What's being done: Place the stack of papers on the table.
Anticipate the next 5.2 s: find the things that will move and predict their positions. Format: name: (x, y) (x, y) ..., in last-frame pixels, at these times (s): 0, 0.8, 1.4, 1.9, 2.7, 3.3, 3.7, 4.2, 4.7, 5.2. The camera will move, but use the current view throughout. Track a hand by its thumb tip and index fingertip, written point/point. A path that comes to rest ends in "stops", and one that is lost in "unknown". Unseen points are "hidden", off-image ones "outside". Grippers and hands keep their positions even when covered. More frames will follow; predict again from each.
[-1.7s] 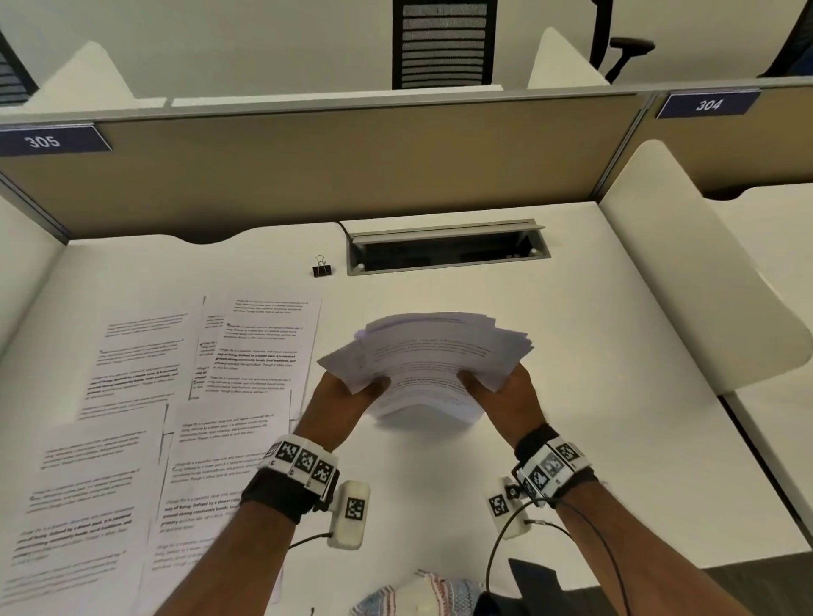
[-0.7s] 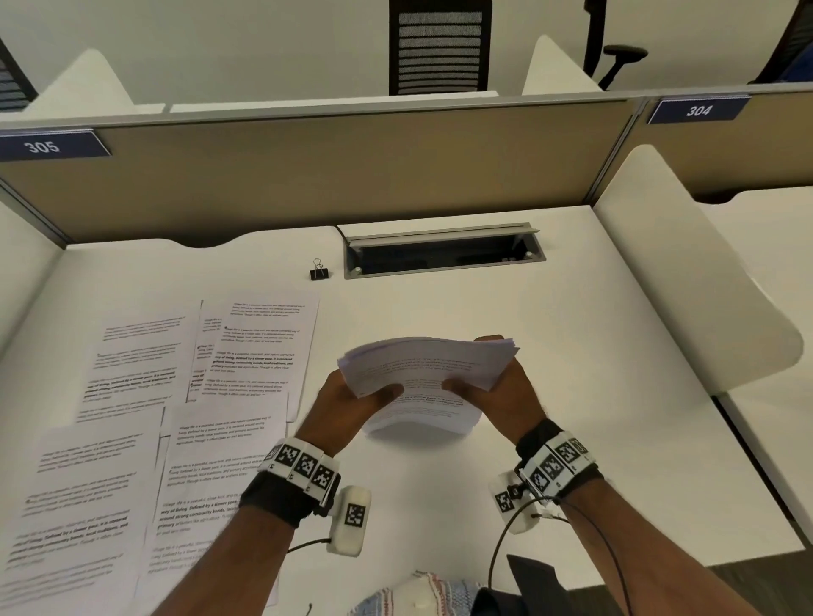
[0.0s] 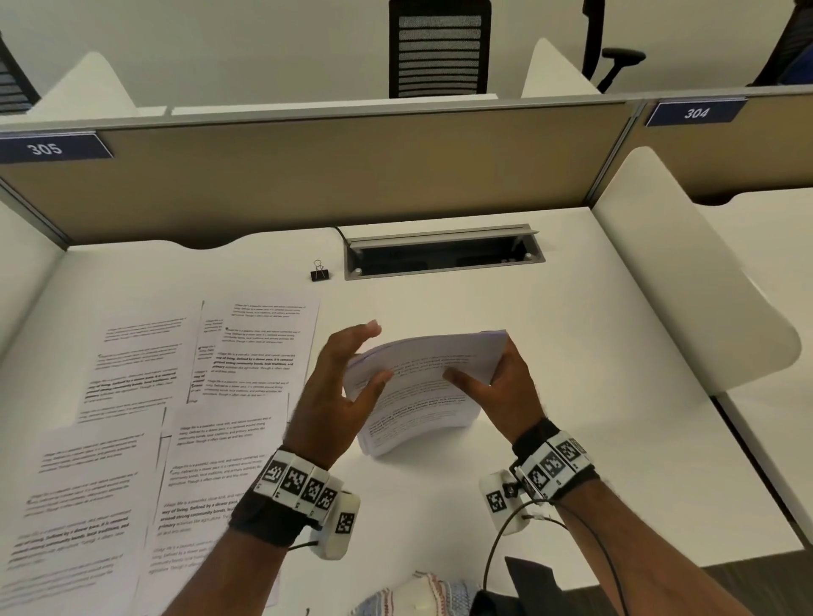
stack of printed papers: (423, 387) (426, 383) (366, 379) (346, 415) (328, 447) (334, 446) (324, 445) (311, 434) (285, 432) (309, 396)
loose printed sheets: (74, 514) (74, 514) (74, 514) (74, 514) (94, 514) (92, 516) (16, 523) outside (69, 443) (221, 432)
left hand: (385, 376)/(374, 332) (390, 383)/(379, 352) (339, 388)/(329, 373) (174, 464)/(155, 452) (82, 537)/(4, 554) (69, 539)/(45, 544) outside outside (28, 466)/(30, 445) (189, 447)/(166, 426)
right hand: (448, 373)/(470, 345) (447, 384)/(459, 360) (402, 410)/(408, 391) (367, 439)/(375, 424) (344, 470)/(357, 452) (351, 469)/(363, 451) (340, 466)/(352, 449) (331, 455)/(343, 438) (305, 451)/(315, 429) (306, 415)/(303, 406)

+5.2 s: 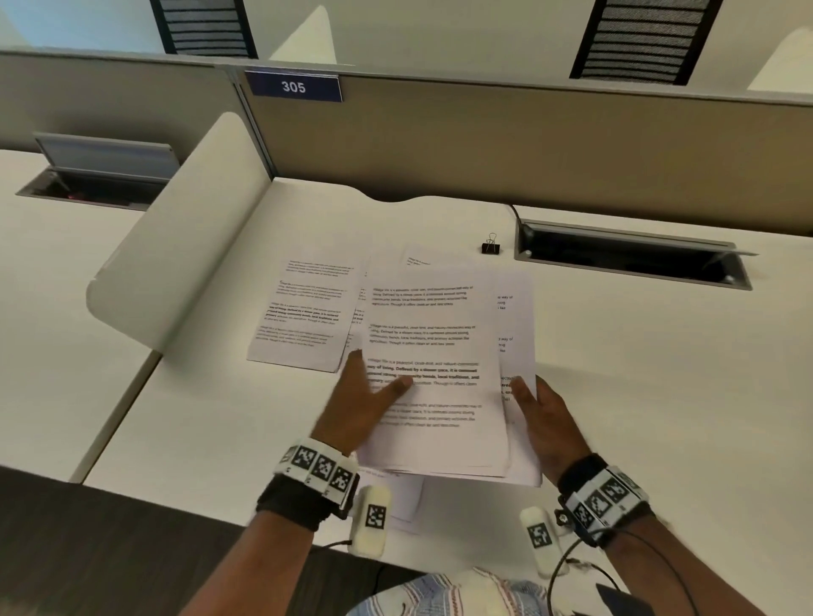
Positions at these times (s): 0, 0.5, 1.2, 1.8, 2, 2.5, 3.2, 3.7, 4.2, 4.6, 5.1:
stack of printed papers: (514, 362) (490, 378) (537, 391) (539, 393) (530, 391) (564, 362) (548, 394) (573, 385) (549, 364) (541, 363) (536, 363)
loose printed sheets: (404, 498) (388, 414) (408, 419) (401, 393) (418, 379) (569, 358) hidden hidden hidden hidden hidden
overlapping printed sheets: (328, 311) (328, 311) (328, 311) (328, 311) (328, 311) (328, 311) (328, 311) (328, 311) (398, 292) (387, 300) (421, 295)
left hand: (408, 375)/(382, 351) (378, 397)/(339, 379) (378, 426)/(348, 402) (356, 410)/(349, 393) (356, 395)/(346, 379) (452, 370)/(439, 335) (514, 393)/(500, 361) (477, 334)/(471, 329) (336, 308)/(315, 298) (309, 319)/(265, 309) (357, 324)/(324, 306)
right hand: (513, 379)/(500, 370) (528, 406)/(534, 386) (569, 419)/(578, 402) (572, 422)/(581, 404) (565, 418)/(572, 400) (546, 408)/(549, 393) (603, 405)/(596, 390) (606, 403)/(613, 389) (577, 381)/(584, 366) (567, 375)/(574, 362) (563, 372)/(568, 359)

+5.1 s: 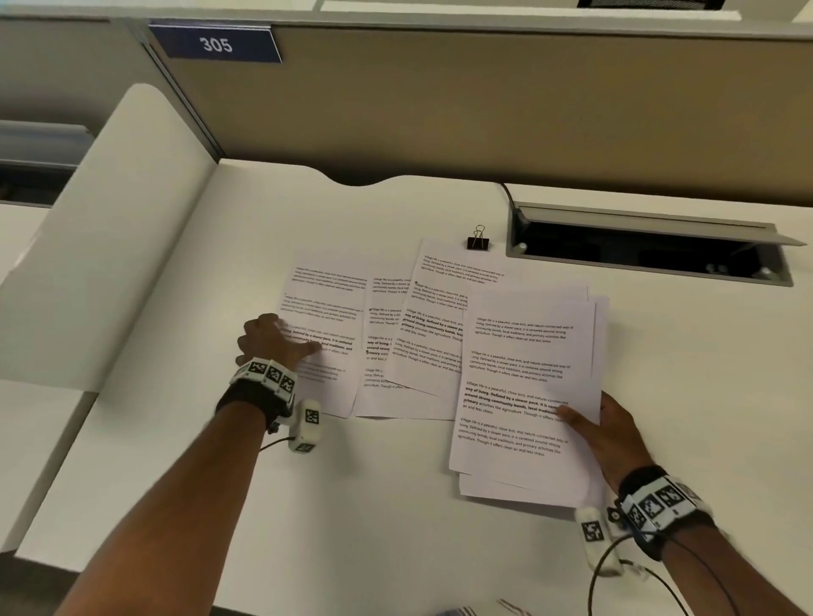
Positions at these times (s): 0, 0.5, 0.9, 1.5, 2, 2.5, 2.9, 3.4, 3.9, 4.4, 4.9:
stack of printed papers: (528, 394) (525, 394) (522, 399) (521, 397) (531, 404) (593, 417) (555, 455) (571, 452) (613, 457) (588, 452) (589, 454)
overlapping printed sheets: (381, 335) (411, 338) (432, 338) (444, 338) (453, 351) (561, 522) outside hidden hidden hidden hidden
left hand: (320, 348)/(280, 327) (359, 338)/(326, 325) (403, 344)/(370, 329) (422, 341)/(412, 341) (412, 335)/(401, 324) (437, 368)/(422, 340) (495, 433)/(468, 398) (521, 470)/(515, 433) (538, 455)/(540, 433) (537, 462)/(543, 427) (546, 457)/(550, 422)
right hand: (560, 408)/(567, 387) (559, 406)/(566, 387) (556, 408)/(565, 387) (555, 408)/(562, 388) (565, 420)/(573, 398) (601, 449)/(610, 427) (624, 470)/(636, 436) (629, 489)/(643, 447) (662, 479)/(682, 456) (648, 477)/(682, 437) (644, 468)/(687, 426)

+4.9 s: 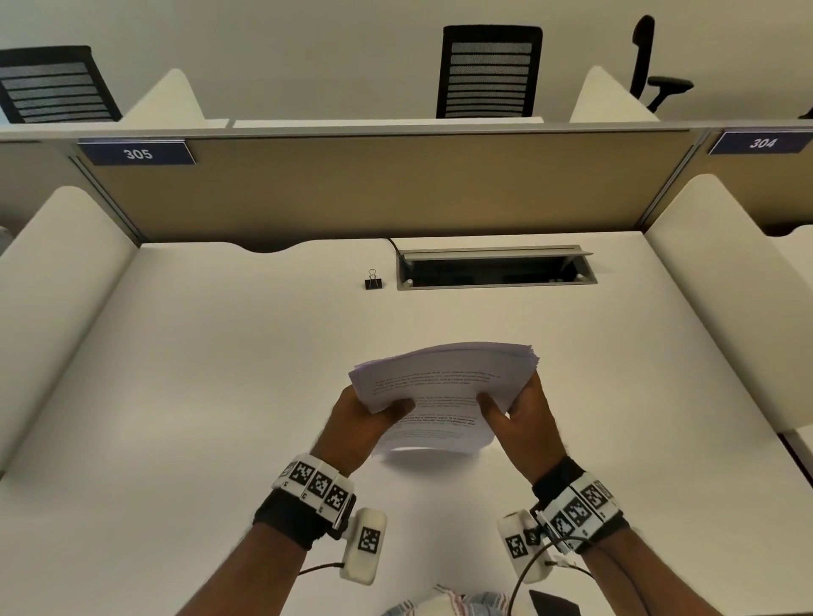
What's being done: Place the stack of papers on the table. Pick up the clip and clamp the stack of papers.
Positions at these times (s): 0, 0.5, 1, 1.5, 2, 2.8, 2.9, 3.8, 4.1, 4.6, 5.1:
stack of printed papers: (441, 394) (438, 393) (437, 399) (439, 398) (434, 396) (436, 393) (436, 392) (419, 358) (432, 359) (446, 361) (450, 365)
left hand: (411, 403)/(409, 375) (408, 396)/(410, 375) (401, 384)/(393, 341) (403, 380)/(416, 352) (407, 395)/(403, 366) (411, 391)/(407, 371) (411, 392)/(407, 373) (401, 351)/(394, 343) (385, 314)/(380, 321) (376, 284)/(371, 278) (378, 277)/(374, 276)
right hand: (480, 397)/(497, 360) (471, 393)/(492, 368) (470, 397)/(493, 369) (465, 398)/(486, 367) (461, 394)/(470, 373) (457, 403)/(464, 381) (456, 402)/(463, 382) (442, 365)/(450, 353) (450, 363)/(456, 354) (462, 365)/(468, 355) (466, 371)/(472, 360)

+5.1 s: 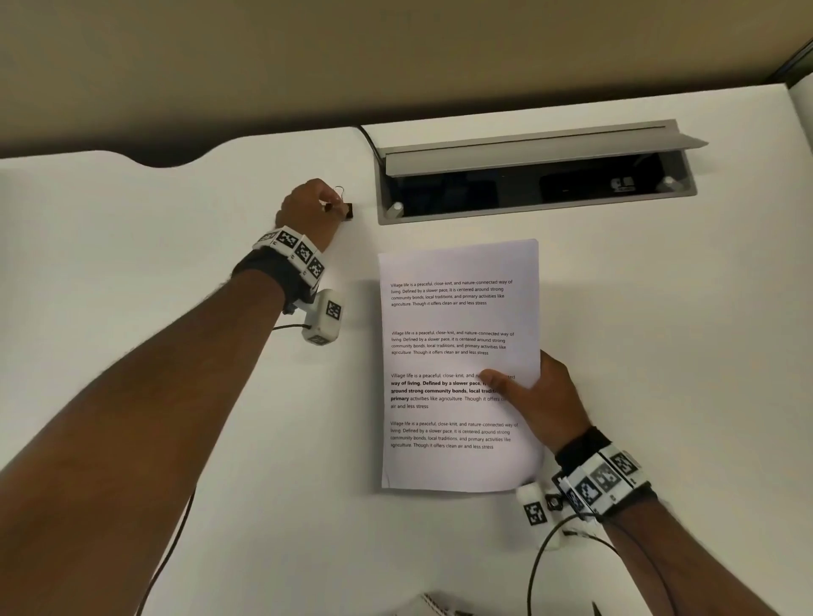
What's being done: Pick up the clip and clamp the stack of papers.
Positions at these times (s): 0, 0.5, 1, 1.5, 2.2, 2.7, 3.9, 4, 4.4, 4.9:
stack of printed papers: (461, 365) (473, 400) (465, 467) (471, 527) (478, 587) (479, 585) (439, 447) (436, 420) (423, 356) (420, 326)
black binder clip: (343, 210) (339, 272) (320, 345) (315, 408) (320, 520) (332, 485) (357, 331) (355, 308) (359, 250) (360, 233)
left hand: (346, 208)/(339, 207) (343, 260)/(329, 266) (314, 349)/(302, 329) (304, 416)/(276, 391) (306, 508)/(301, 495) (318, 491)/(322, 438) (375, 468)/(371, 450) (373, 440)/(368, 423) (369, 372)/(362, 354) (369, 346)/(361, 324)
right hand: (485, 377)/(494, 355) (499, 408)/(508, 383) (496, 478)/(507, 444) (508, 537)/(520, 497) (523, 595)/(528, 565) (521, 600)/(524, 561) (484, 437)/(488, 416) (481, 409)/(486, 390) (475, 366)/(483, 326) (464, 340)/(478, 294)

